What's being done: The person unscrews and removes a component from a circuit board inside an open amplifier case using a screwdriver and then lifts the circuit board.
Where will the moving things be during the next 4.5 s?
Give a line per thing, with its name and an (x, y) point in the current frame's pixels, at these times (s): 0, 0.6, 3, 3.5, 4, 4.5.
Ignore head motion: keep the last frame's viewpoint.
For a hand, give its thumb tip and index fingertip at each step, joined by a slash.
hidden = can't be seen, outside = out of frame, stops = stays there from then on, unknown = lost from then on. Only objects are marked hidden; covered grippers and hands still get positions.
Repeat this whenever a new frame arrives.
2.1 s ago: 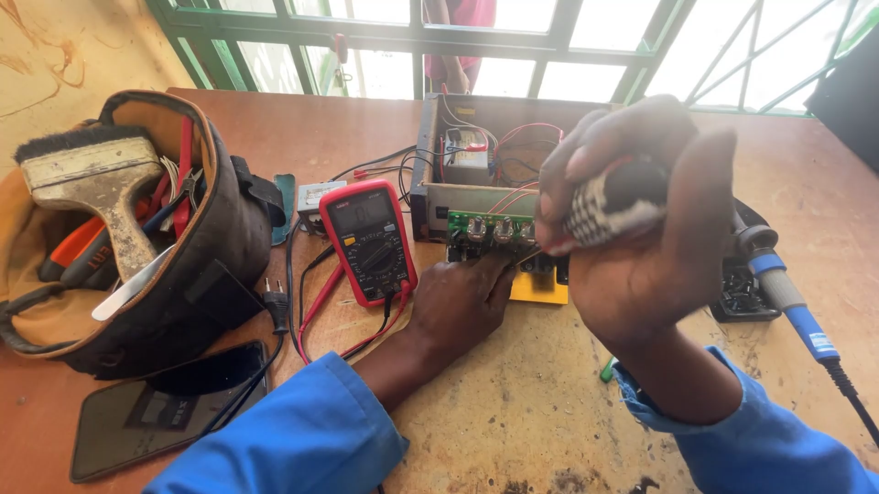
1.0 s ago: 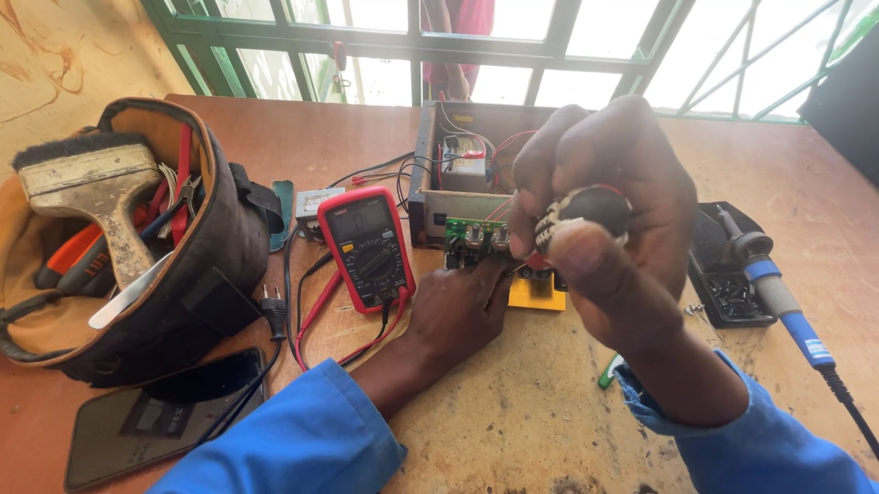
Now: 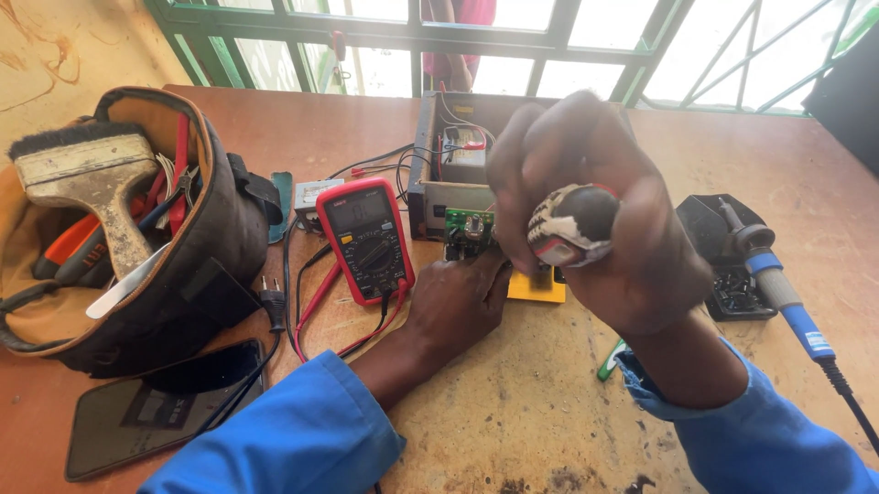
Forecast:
screwdriver with black, white and red handle: (570, 229) (708, 214) hidden (739, 201) (710, 268) (632, 274)
left hand: (504, 270)/(502, 265) (506, 270)/(498, 268) outside/(604, 430) (621, 437)/(583, 432) (536, 299)/(533, 284) (529, 294)/(529, 280)
right hand: (642, 199)/(536, 192) outside/(662, 220) unknown

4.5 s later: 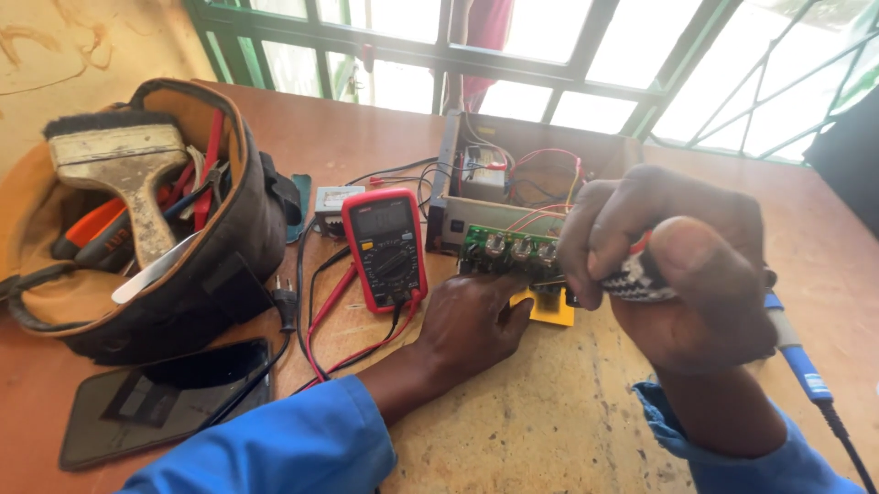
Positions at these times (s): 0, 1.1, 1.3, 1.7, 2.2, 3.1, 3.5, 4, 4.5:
screwdriver with black, white and red handle: (632, 277) (687, 278) (689, 279) (675, 267) (669, 230) (649, 241) (659, 247) (671, 243) (651, 214)
left hand: (526, 305)/(527, 292) (533, 308)/(538, 285) (534, 311)/(541, 282) (535, 311)/(543, 282) (533, 317)/(537, 287) (540, 293)/(537, 282) (536, 295)/(530, 288) (536, 297)/(529, 290) (537, 300)/(532, 282)
right hand: (662, 247)/(602, 275) (769, 262)/(673, 266) (781, 263)/(683, 271) (769, 236)/(688, 239) (760, 160)/(682, 199) (676, 231)/(663, 180) (714, 181)/(649, 202) (764, 205)/(676, 178) (759, 160)/(681, 156)

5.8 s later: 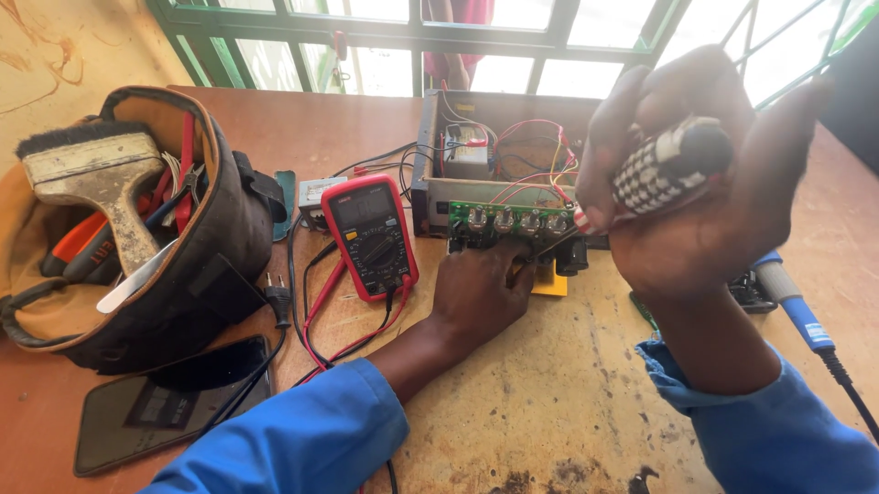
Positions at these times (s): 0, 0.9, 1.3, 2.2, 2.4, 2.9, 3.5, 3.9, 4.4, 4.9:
screwdriver with black, white and red handle: (639, 181) (622, 171) (623, 179) (649, 171) (680, 166) (776, 155) (867, 136) (855, 141) (808, 168) (659, 208)
left hand: (527, 269)/(524, 262) (527, 267)/(520, 252) (526, 267)/(517, 252) (522, 263)/(514, 261) (522, 262)/(513, 262) (522, 263)/(514, 262) (633, 349)/(626, 346) (657, 303)/(668, 315) (608, 333)/(597, 342) (546, 276)/(547, 261)
right hand: (777, 97)/(632, 136) (736, 76)/(604, 135) (665, 126)/(649, 113) (771, 74)/(639, 128) (829, 62)/(671, 109) outside/(815, 79) outside outside outside (746, 223)/(678, 164)

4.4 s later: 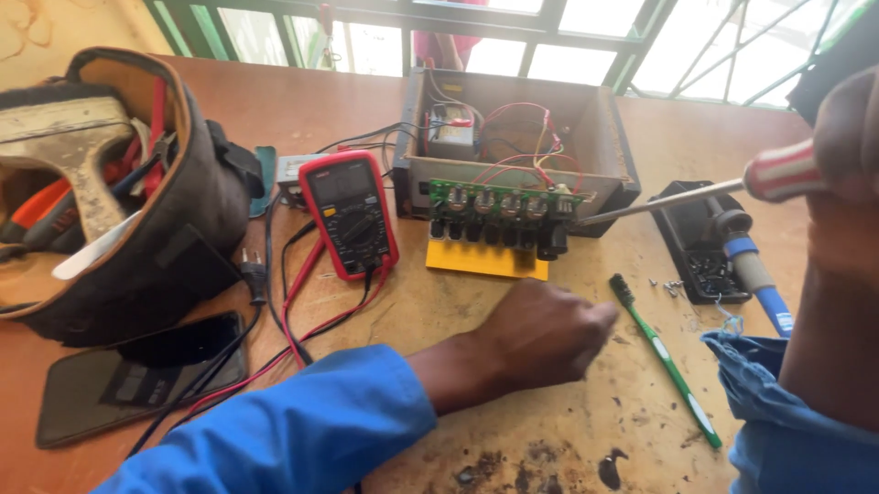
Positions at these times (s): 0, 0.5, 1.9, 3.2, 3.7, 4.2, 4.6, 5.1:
screwdriver with black, white and red handle: (790, 172) (637, 208) (599, 172) (612, 212) (620, 176) (684, 186) (632, 159) (614, 175)
left hand: (589, 330)/(578, 339) (531, 272)/(533, 257) (531, 274)/(544, 249) (524, 272)/(534, 250) (526, 272)/(538, 251) (524, 274)/(537, 254) (519, 269)/(529, 248) (529, 235)/(543, 221)
right hand: outside (720, 226)/(659, 164) (683, 90)/(642, 112) (643, 174)/(581, 197) (693, 100)/(649, 119) (715, 148)/(674, 198) (717, 74)/(632, 122) (655, 112)/(604, 130)

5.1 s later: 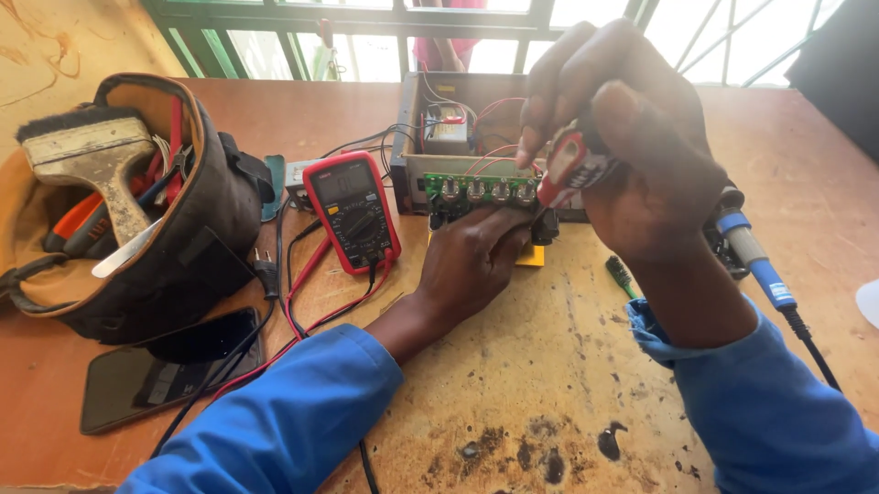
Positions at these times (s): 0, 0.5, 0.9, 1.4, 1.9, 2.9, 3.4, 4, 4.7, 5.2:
screwdriver with black, white and red handle: (574, 165) (575, 178) (580, 164) (564, 158) (555, 158) (598, 181) (594, 175) (564, 158) (571, 163) (592, 180)
left hand: (519, 230)/(532, 216) (519, 231)/(536, 210) (519, 242)/(528, 228) (519, 241)/(510, 245) (521, 246)/(514, 249) (522, 250)/(516, 249) stops
right hand: (603, 99)/(565, 121) (591, 152)/(586, 118) (636, 93)/(584, 112) (603, 120)/(591, 87) (630, 81)/(567, 107) (671, 98)/(584, 145) (654, 110)/(614, 114) (643, 91)/(576, 114) (659, 92)/(575, 114) (679, 96)/(567, 154)

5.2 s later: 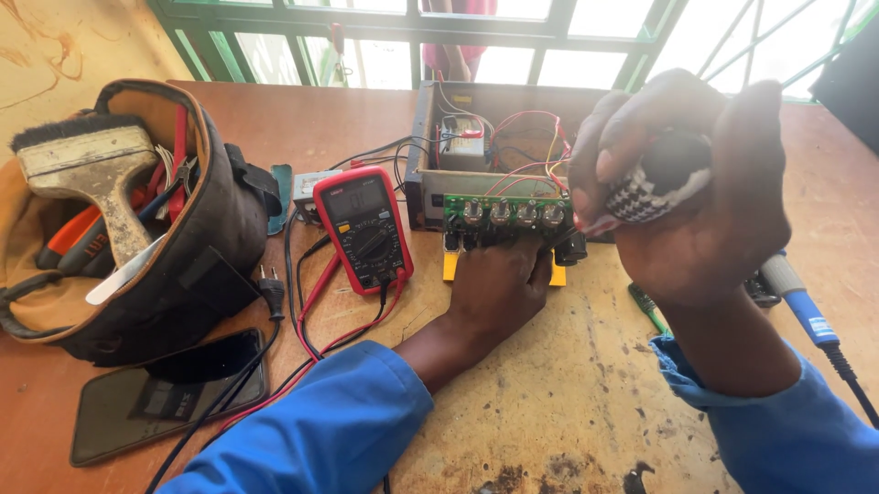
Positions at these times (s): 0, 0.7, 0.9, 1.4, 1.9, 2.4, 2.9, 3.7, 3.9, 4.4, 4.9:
screwdriver with black, white and red handle: (639, 192) (636, 186) (628, 198) (644, 190) (625, 193) (629, 181) (634, 188) (629, 186) (614, 195) (628, 189) (646, 193)
right hand: (744, 108)/(609, 164) (757, 83)/(613, 156) (719, 152)/(659, 110) (720, 142)/(669, 116) (688, 168)/(633, 132) (623, 198)/(636, 139) (619, 204)/(624, 152) (726, 129)/(611, 142) (665, 167)/(633, 138) (729, 129)/(609, 163) (739, 128)/(612, 163)

